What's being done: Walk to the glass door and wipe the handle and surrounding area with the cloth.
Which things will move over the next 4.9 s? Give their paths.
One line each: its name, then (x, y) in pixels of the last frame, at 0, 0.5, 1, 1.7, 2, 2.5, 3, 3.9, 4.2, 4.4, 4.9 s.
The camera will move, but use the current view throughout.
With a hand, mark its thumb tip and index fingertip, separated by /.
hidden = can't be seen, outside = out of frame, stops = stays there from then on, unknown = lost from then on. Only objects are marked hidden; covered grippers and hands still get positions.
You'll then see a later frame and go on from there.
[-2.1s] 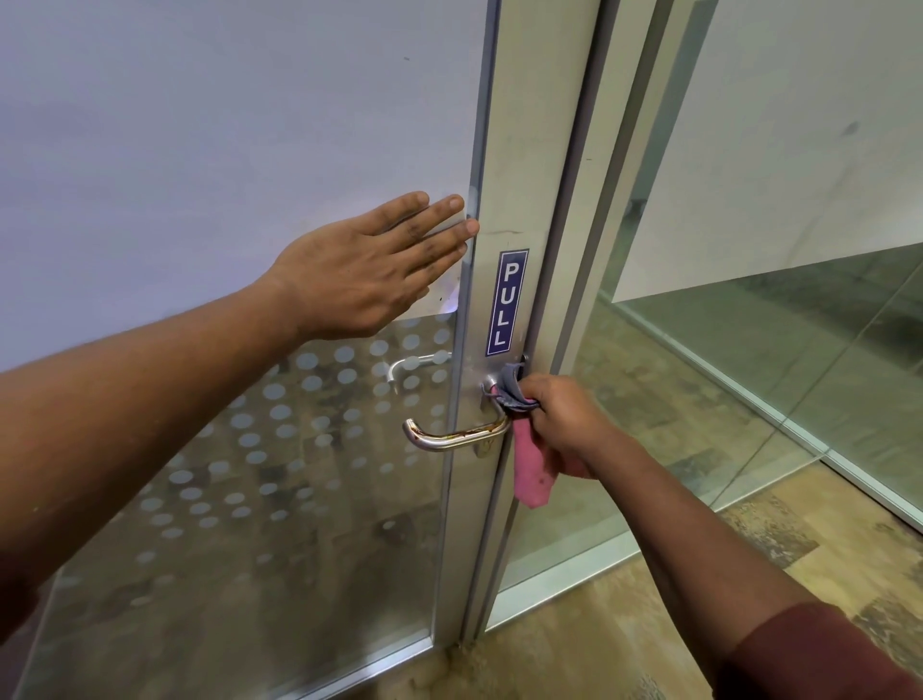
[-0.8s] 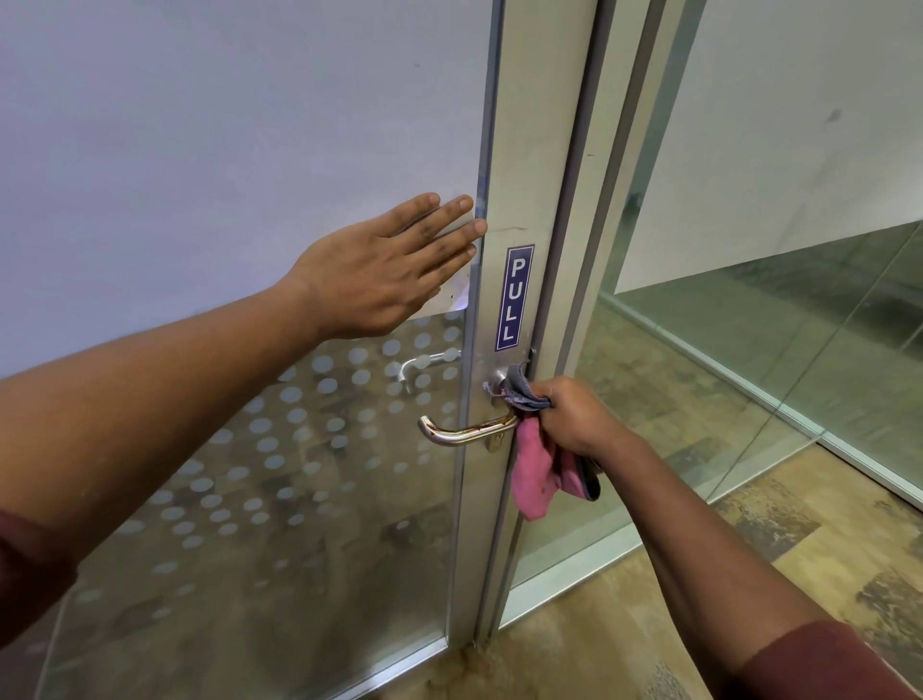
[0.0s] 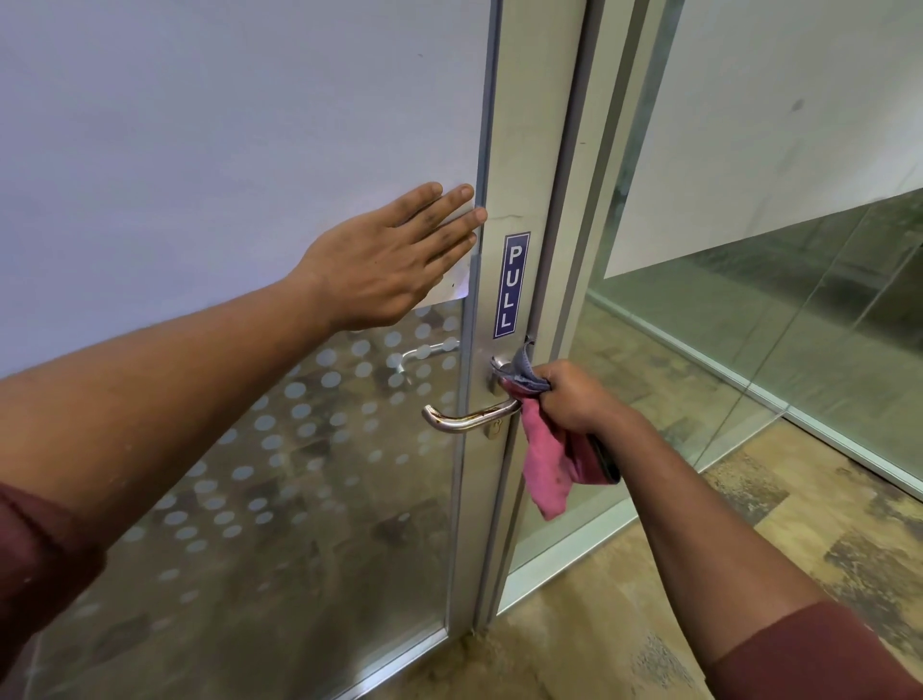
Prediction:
pink cloth with grey trim: (548, 450) (511, 480) (484, 490) (492, 484) (466, 485) (415, 485) (483, 394) (403, 418) (421, 433) (435, 377) (417, 415)
right hand: (537, 398)/(523, 404) (502, 412)/(495, 407) (497, 428)/(483, 419) (498, 415)/(492, 416) (476, 411)/(470, 409) (443, 421)/(433, 423) (515, 341)/(509, 338) (430, 415)/(400, 421) (451, 421)/(422, 434) (461, 372)/(434, 382) (442, 406)/(422, 414)

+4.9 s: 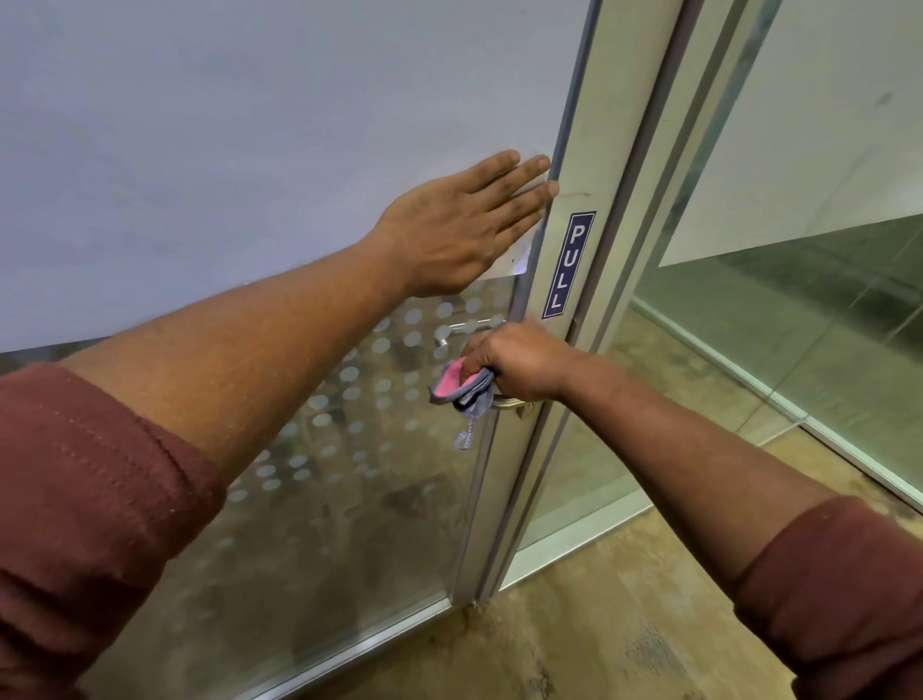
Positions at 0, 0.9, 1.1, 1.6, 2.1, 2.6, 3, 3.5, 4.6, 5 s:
pink cloth with grey trim: (463, 388) (557, 360) (567, 392) (517, 430) (454, 427) (450, 461) (526, 474) (501, 447) (615, 458) (734, 442)
left hand: (511, 243)/(557, 189) (511, 245)/(557, 190) (512, 245)/(558, 192) (512, 246)/(557, 192) (512, 246)/(556, 196) (512, 244)/(558, 192) (517, 250)/(556, 190) (518, 248)/(557, 193) (577, 294)/(599, 240) (731, 394)/(713, 347)
right hand: (489, 381)/(468, 388) (560, 368)/(534, 355) (575, 369)/(543, 369) (530, 394)/(513, 384) (475, 382)/(479, 383) (487, 463)/(459, 447) (541, 459)/(532, 440) (517, 429)/(529, 417) (623, 431)/(633, 407) (737, 413)/(741, 391)

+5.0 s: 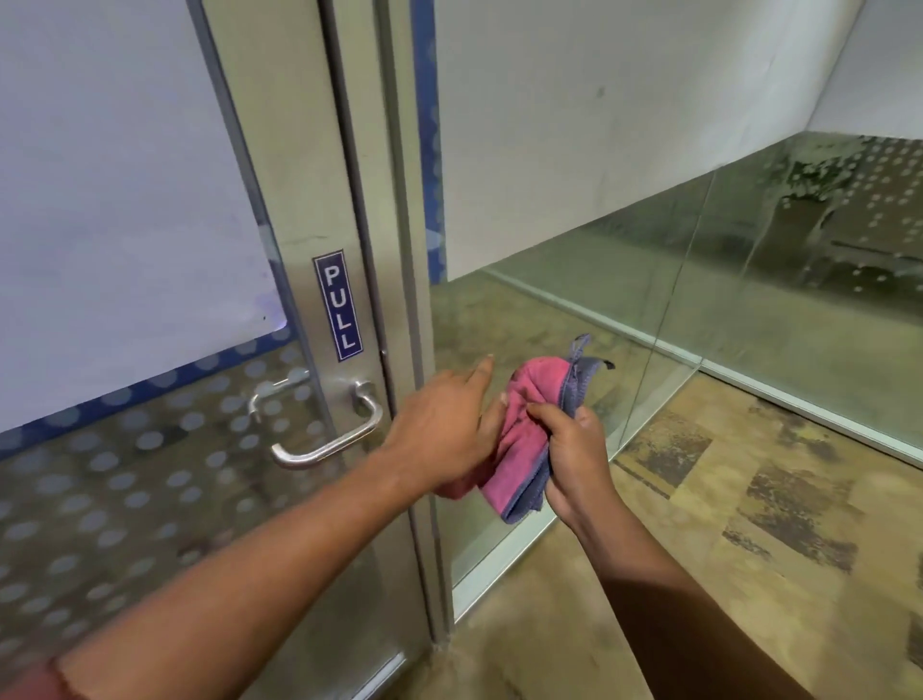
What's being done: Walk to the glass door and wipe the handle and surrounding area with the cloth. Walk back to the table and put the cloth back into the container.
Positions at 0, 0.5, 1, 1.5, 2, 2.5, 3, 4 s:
pink cloth with grey trim: (525, 437) (699, 413) (819, 436) (905, 389) outside outside outside outside
left hand: (504, 394)/(491, 350) (668, 391)/(674, 431) (788, 404)/(798, 374) (874, 364)/(903, 320) outside outside outside outside
right hand: (522, 408)/(520, 387) (702, 382)/(707, 358) (868, 402)/(850, 396) outside outside outside outside outside

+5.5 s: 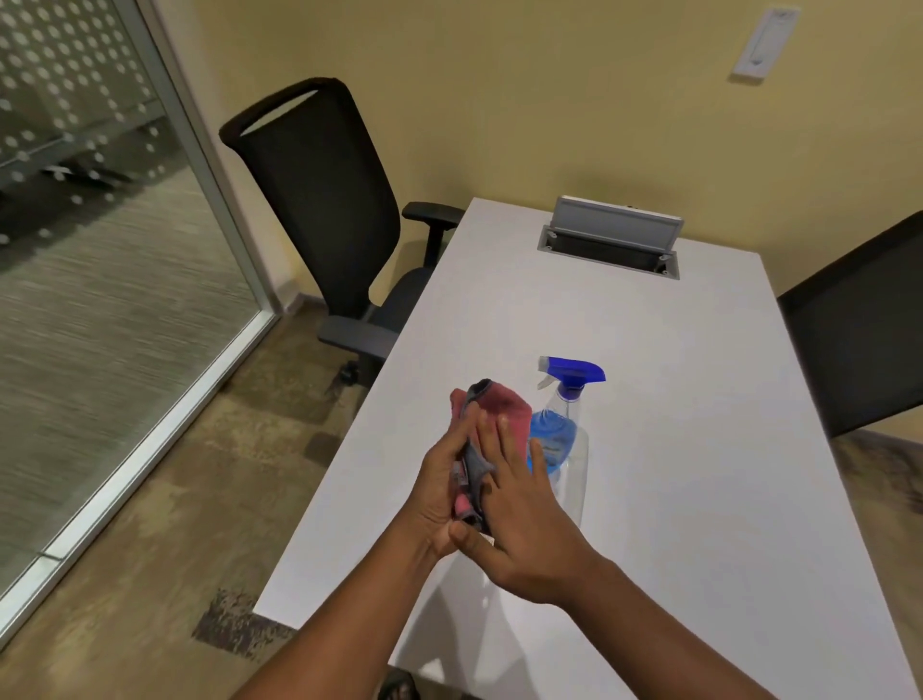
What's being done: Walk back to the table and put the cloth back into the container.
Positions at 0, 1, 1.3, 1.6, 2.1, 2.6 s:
pink cloth with grey trim: (493, 426) (504, 444) (531, 476) (530, 483) (533, 502) (529, 495)
left hand: (485, 407)/(509, 410) (478, 401)/(493, 399) (492, 448)/(491, 443) (502, 469)/(498, 450) (511, 483)/(512, 457) (517, 518)/(524, 499)
right hand: (443, 516)/(458, 431) (536, 468)/(532, 465) (570, 469)/(569, 464) (568, 474)/(573, 485) (559, 485)/(566, 490) (555, 519)/(555, 510)

